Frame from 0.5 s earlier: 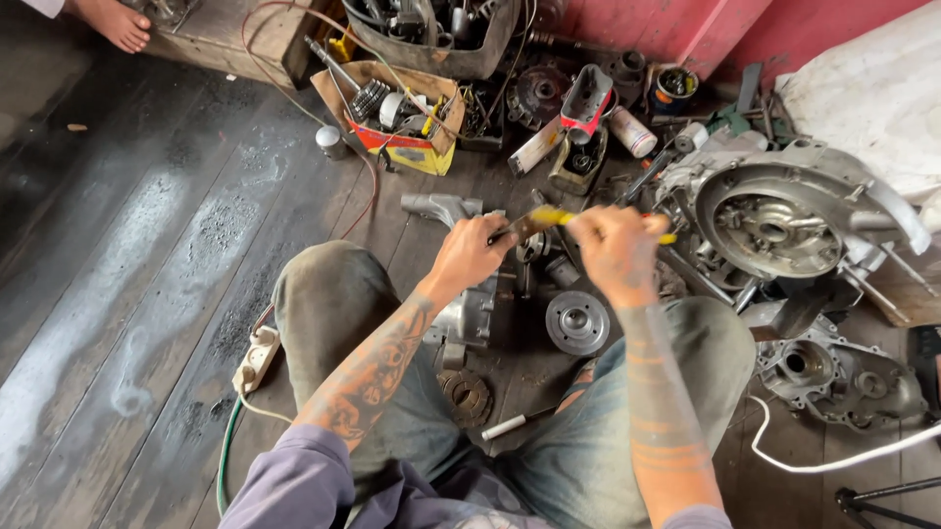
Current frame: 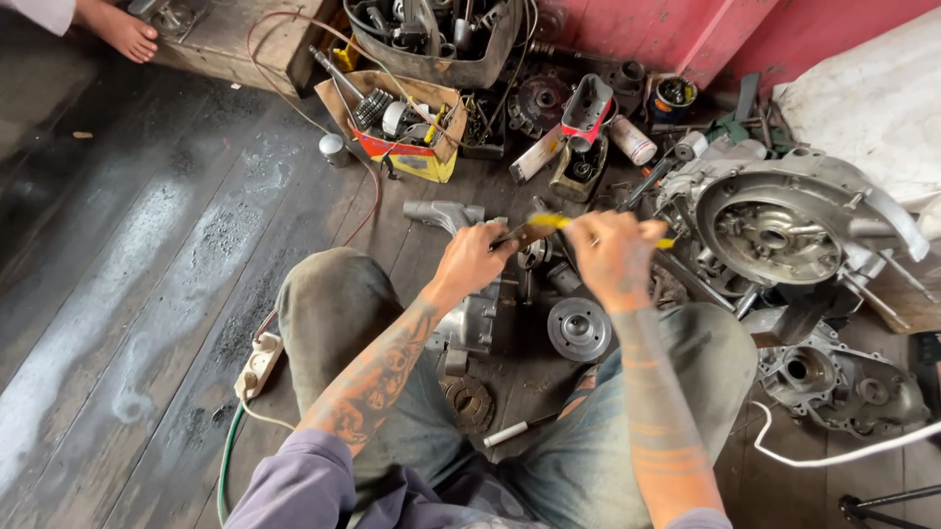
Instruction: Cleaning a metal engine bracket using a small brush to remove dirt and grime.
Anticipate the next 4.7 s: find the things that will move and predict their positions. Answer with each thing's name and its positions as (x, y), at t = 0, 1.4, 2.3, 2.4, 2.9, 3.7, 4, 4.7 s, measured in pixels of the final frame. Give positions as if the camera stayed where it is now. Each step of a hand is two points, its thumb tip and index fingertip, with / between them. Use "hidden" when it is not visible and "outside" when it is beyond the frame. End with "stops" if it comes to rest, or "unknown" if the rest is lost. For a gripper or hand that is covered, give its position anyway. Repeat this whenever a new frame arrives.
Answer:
small metal engine bracket: (520, 235) (520, 230) (521, 243) (519, 241) (524, 244) (524, 238) (524, 245) (540, 282)
yellow-handled wire brush: (597, 229) (602, 230) (639, 232) (602, 239) (617, 233) (631, 230) (614, 235) (577, 261)
left hand: (512, 240)/(507, 235) (509, 242)/(501, 227) (506, 247)/(504, 236) (506, 247)/(505, 236) (510, 256)/(504, 239) (510, 253)/(505, 229) (512, 258)/(512, 235) (533, 295)/(540, 292)
right hand: (572, 220)/(580, 227) (580, 231)/(587, 237) (604, 229)/(607, 233) (581, 236)/(585, 241) (582, 238)/(597, 234) (589, 229)/(603, 227) (586, 235)/(601, 231) (554, 265)/(571, 270)

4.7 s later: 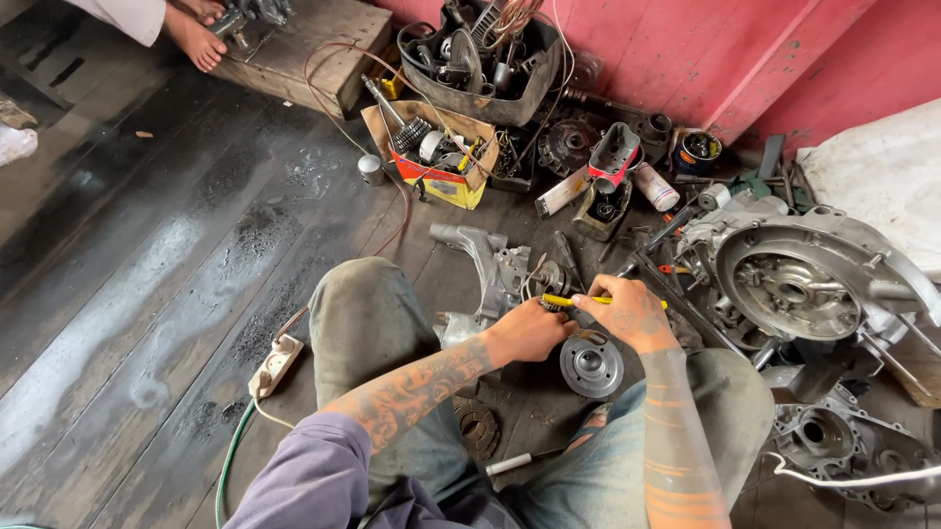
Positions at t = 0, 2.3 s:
yellow-handled wire brush: (603, 301) (548, 311)
right hand: (581, 302)/(596, 309) (521, 312)/(547, 320)

